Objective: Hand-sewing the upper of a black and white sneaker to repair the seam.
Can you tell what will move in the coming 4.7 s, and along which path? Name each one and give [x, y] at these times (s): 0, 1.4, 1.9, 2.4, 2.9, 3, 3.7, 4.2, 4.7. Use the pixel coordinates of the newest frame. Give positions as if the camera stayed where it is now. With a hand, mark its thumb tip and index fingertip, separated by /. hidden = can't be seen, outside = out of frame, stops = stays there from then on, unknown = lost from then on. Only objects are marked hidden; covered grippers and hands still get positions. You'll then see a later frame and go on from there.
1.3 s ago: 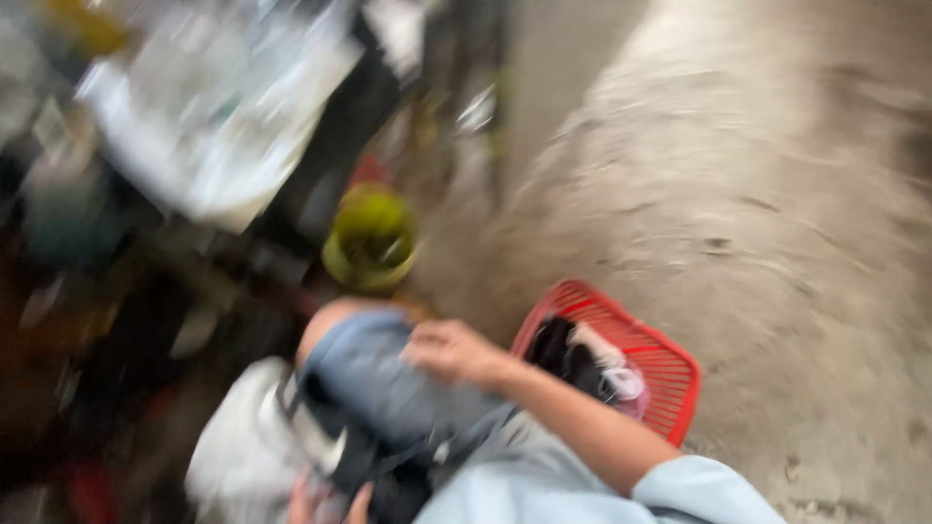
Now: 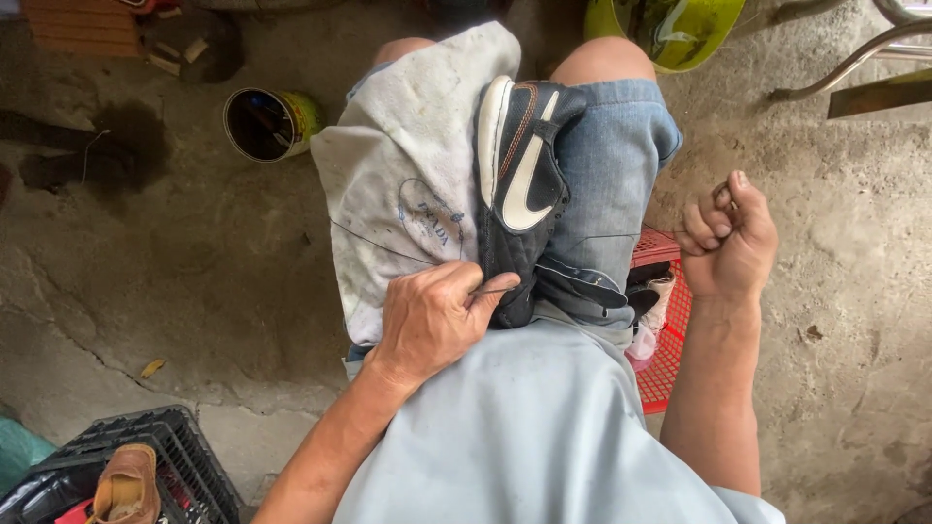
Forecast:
black and white sneaker: [521, 189] [515, 209] [545, 204] [525, 208] [515, 195] [515, 196] [512, 186] stops
metal stitching awl: [488, 293] [483, 316] [473, 351] [433, 344] [445, 274] [446, 272] [449, 263] [456, 255] [464, 255]
left hand: [512, 280]/[455, 307] [507, 323]/[474, 277] [500, 329]/[482, 292] [475, 324]/[454, 278] [414, 320]/[437, 291] [413, 316]/[438, 289] [406, 312]/[436, 263] [415, 294]/[453, 257] [419, 295]/[460, 254]
right hand: [736, 175]/[725, 207] [541, 231]/[552, 174] [536, 274]/[550, 233] [497, 287]/[516, 231] [489, 276]/[510, 223] [488, 274]/[510, 223] [491, 274]/[502, 219] [486, 269]/[489, 258] [486, 269]/[483, 248]

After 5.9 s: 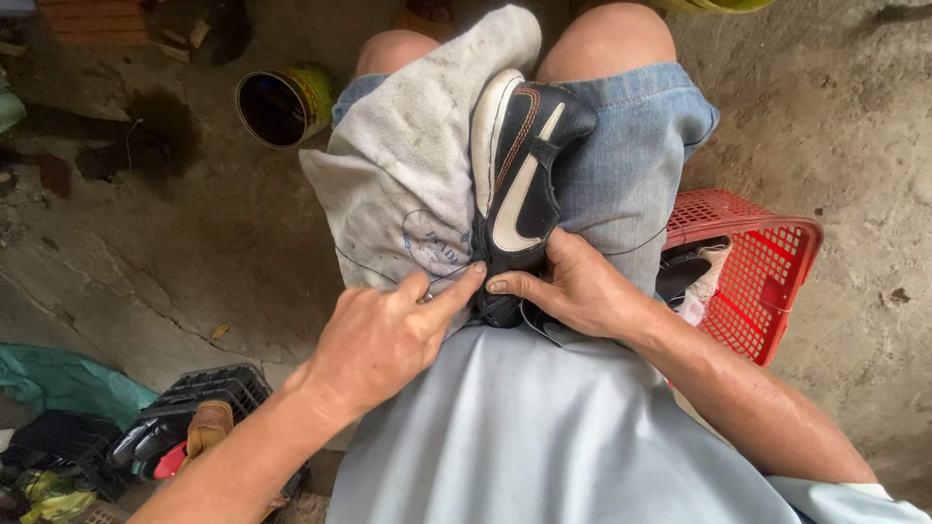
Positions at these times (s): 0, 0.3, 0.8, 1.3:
black and white sneaker: [518, 195] [519, 195] [516, 213] [497, 251]
metal stitching awl: hidden hidden [468, 281] [442, 298]
left hand: [454, 307]/[480, 268] [446, 306]/[480, 273] [432, 302]/[463, 282] [413, 327]/[439, 300]
right hand: [493, 286]/[489, 249] [494, 282]/[492, 250] [502, 295]/[516, 252] [558, 302]/[561, 293]

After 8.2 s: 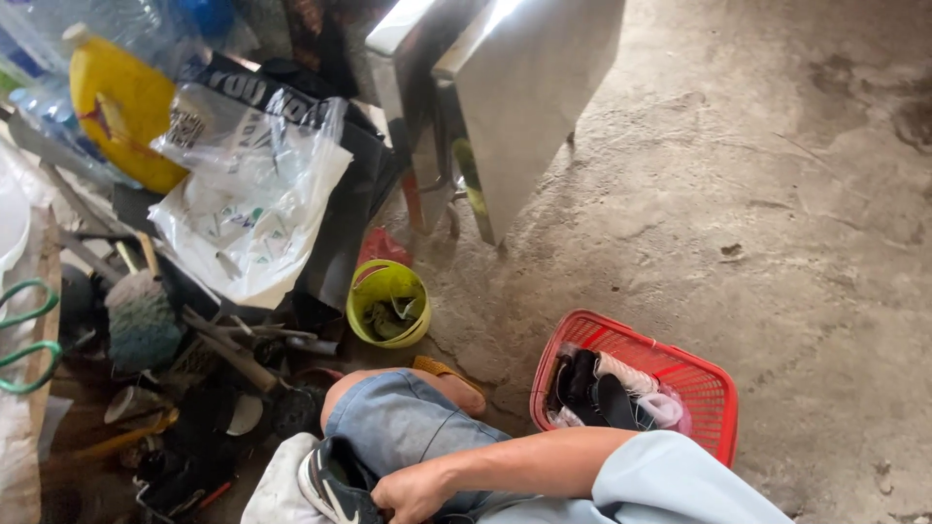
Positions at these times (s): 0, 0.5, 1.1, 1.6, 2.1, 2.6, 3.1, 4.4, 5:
black and white sneaker: [344, 486] [352, 489] [363, 510] [363, 510] [365, 512] [369, 507] [367, 507] [374, 496] [341, 515]
right hand: outside outside/[400, 519] [449, 431]/[447, 427] [388, 480]/[397, 484] outside outside outside [412, 508]/[397, 517] [380, 512]/[347, 499]

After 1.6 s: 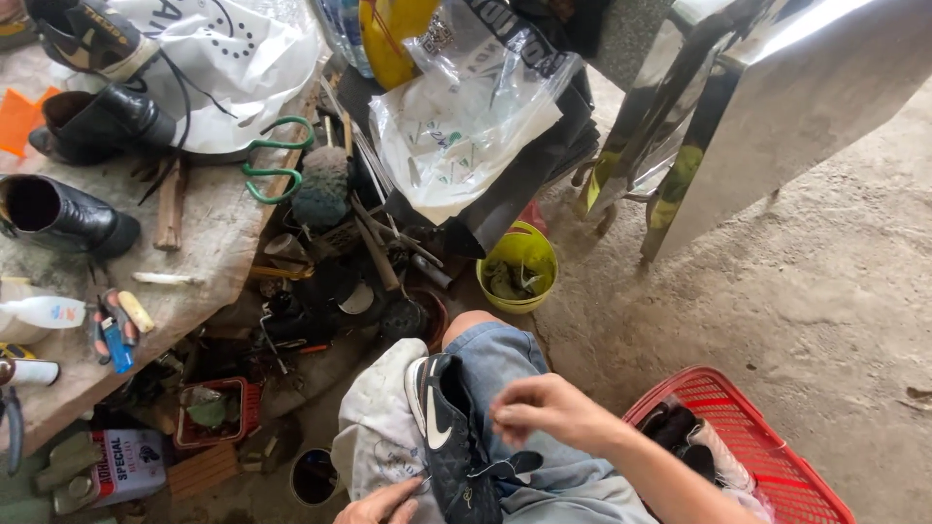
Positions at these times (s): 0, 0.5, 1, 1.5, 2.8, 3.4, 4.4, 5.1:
metal stitching awl: [421, 477] hidden hidden hidden [428, 484] [422, 488] hidden [446, 508]
black sewing thread: hidden hidden hidden hidden [410, 468] [410, 474] [422, 500] [408, 482]
right hand: [497, 421]/[500, 429] [475, 466]/[456, 475] [471, 465]/[458, 473] [474, 468]/[467, 472] [484, 455]/[468, 454] [468, 443]/[447, 416] [449, 502]/[416, 459] [504, 467]/[493, 448]

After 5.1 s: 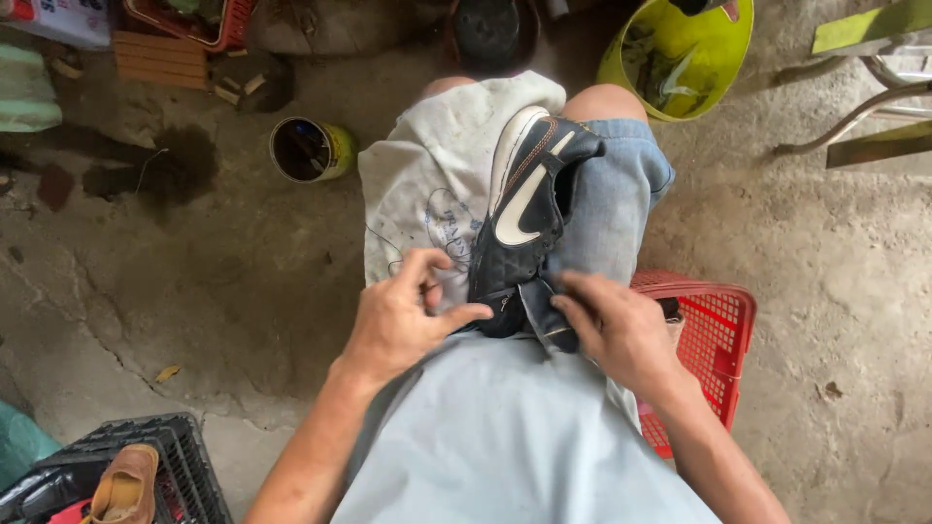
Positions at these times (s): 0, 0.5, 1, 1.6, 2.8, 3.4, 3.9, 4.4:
black and white sneaker: [524, 215] [523, 206] [520, 214] [524, 215] [524, 210] [525, 194] [522, 203] [522, 212]
metal stitching awl: [473, 307] [439, 299] [405, 291] hidden hidden [465, 287] [419, 304] [431, 297]
black sewing thread: [430, 245] [406, 251] [424, 259] [410, 266] [403, 267] [402, 262] [398, 258] [396, 266]
left hand: [487, 313]/[446, 267] [501, 305]/[445, 263] [439, 285]/[440, 280] [479, 296]/[458, 319] [485, 291]/[459, 284] [502, 282]/[463, 268] [460, 286]/[448, 271] [478, 266]/[476, 288]
right hand: [552, 301]/[551, 277] [645, 235]/[666, 249] [520, 257]/[568, 186] [480, 283]/[516, 189] [610, 281]/[620, 300] [795, 141]/[804, 166] [588, 223]/[626, 168] [476, 288]/[571, 182]

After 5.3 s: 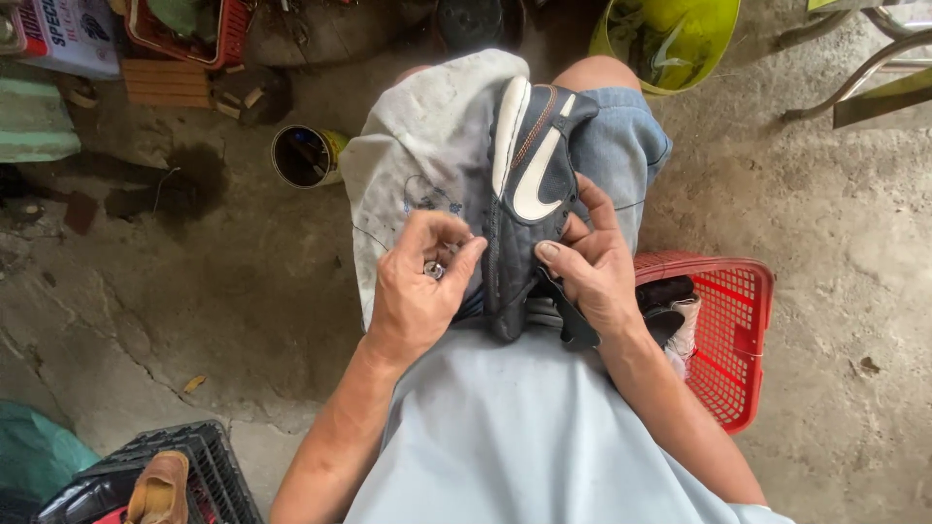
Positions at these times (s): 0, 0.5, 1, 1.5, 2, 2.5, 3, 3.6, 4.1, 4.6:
black and white sneaker: [532, 196] [533, 201] [528, 200] [529, 197] [531, 197] [531, 195] [514, 200] [509, 204] [511, 187] [510, 181]
metal stitching awl: [435, 268] hidden hidden hidden [433, 268] [435, 263] [417, 346] [437, 292] [451, 254] [462, 264]
black sewing thread: [422, 204] [422, 222] [418, 218] [416, 216] [410, 220] [410, 223] [462, 278] [414, 244] [393, 240] [384, 239]
left hand: [477, 241]/[466, 242] [451, 267]/[472, 257] [473, 245]/[481, 234] [465, 242]/[472, 237] [476, 244]/[477, 232] [478, 246]/[475, 249] [460, 358]/[460, 360] [111, 304]/[134, 315] [487, 270]/[440, 219] [476, 269]/[442, 275]
right hand: [539, 246]/[570, 177] [541, 248]/[564, 190] [536, 246]/[560, 192] [533, 246]/[555, 197] [537, 248]/[559, 198] [538, 249]/[560, 199] [522, 248]/[544, 200] [548, 277]/[563, 225] [564, 238]/[608, 256] [692, 151]/[679, 165]

